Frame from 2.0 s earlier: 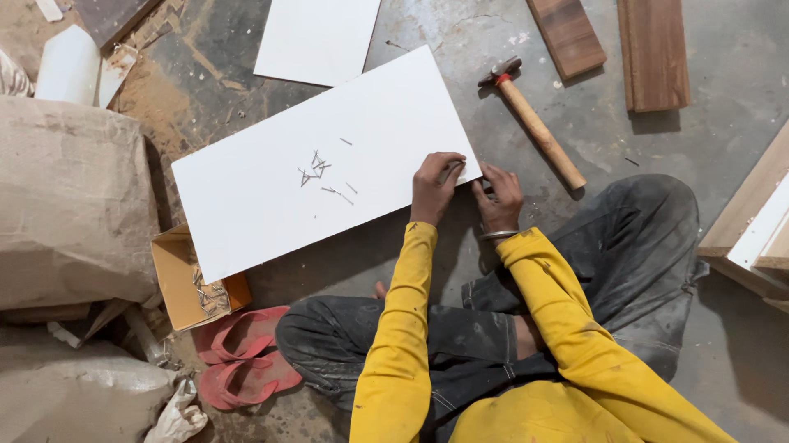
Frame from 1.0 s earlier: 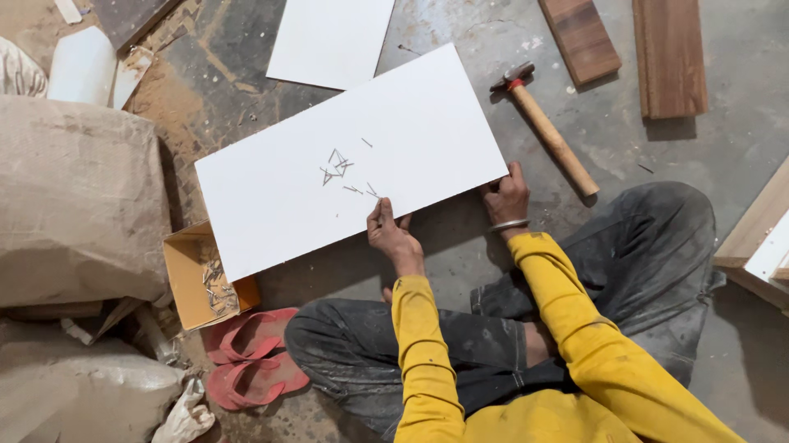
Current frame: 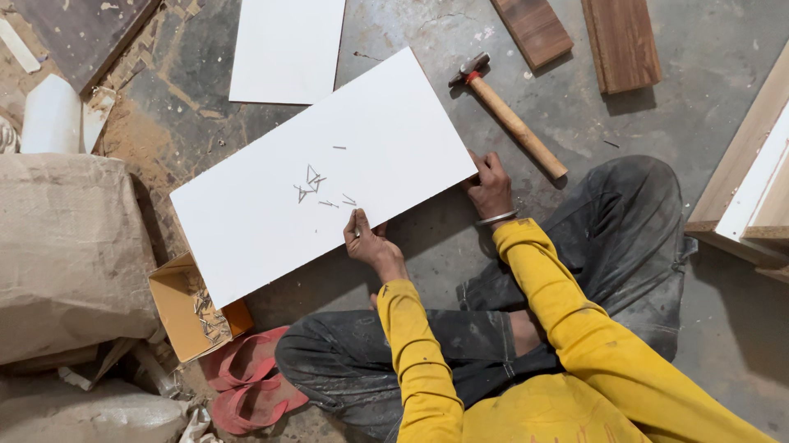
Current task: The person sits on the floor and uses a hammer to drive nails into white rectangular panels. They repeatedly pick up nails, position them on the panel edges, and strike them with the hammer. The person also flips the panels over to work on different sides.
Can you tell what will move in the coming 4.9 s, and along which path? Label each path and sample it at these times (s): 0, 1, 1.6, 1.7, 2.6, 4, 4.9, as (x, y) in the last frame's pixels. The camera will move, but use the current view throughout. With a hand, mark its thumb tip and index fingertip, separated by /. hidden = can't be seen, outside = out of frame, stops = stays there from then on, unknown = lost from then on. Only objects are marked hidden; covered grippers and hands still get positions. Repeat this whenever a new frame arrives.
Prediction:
small metal nail: (357, 226) (357, 227) hidden hidden (459, 156) (464, 159) (465, 159)
left hand: (358, 212)/(357, 212) (359, 211)/(358, 212) (358, 211)/(357, 212) (359, 211)/(357, 213) (459, 154)/(457, 149) (464, 161)/(463, 158) (464, 164)/(463, 160)
right hand: (463, 174)/(466, 147) (468, 179)/(472, 155) (474, 176)/(474, 160) stops

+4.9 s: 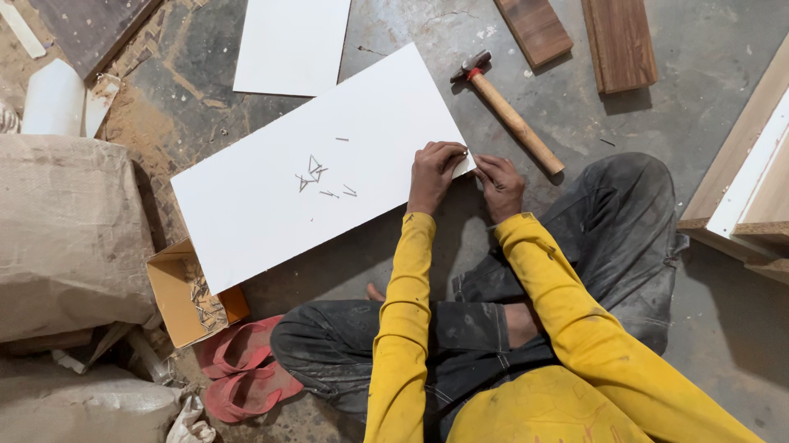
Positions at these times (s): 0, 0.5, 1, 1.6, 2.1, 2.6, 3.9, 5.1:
wooden-handled hammer: (509, 116) (509, 115) (509, 106) (513, 177) (513, 171) (513, 188) (510, 186) (521, 148)
left hand: (463, 156)/(463, 152) (463, 156)/(462, 151) (463, 156)/(462, 153) (461, 156)/(460, 148) (463, 155)/(463, 148) (462, 154)/(462, 146) (437, 153)/(451, 115) (438, 152)/(449, 120)
right hand: (475, 169)/(476, 156) (511, 135)/(525, 119) (517, 138)/(524, 152) (541, 214)/(556, 208) (540, 216)/(555, 212) (538, 221)/(556, 216) (535, 217)/(553, 209) (544, 197)/(553, 200)

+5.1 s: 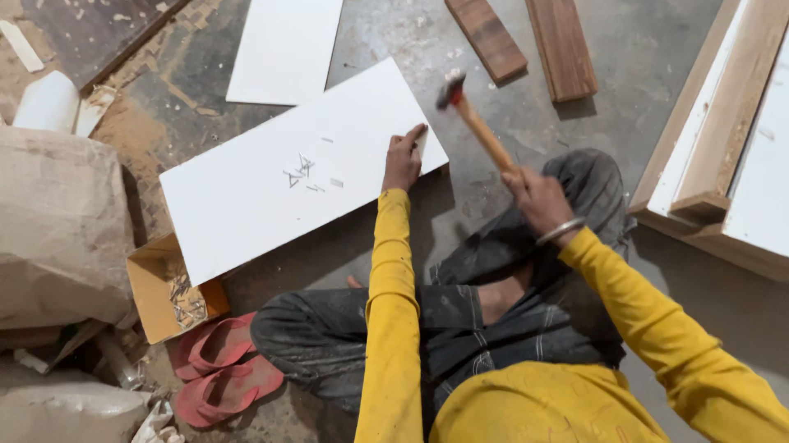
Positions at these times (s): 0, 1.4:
wooden-handled hammer: (486, 138) (509, 173)
left hand: (414, 147)/(423, 118) (328, 133)/(324, 131)
right hand: (507, 179)/(516, 184) (414, 123)/(416, 97)

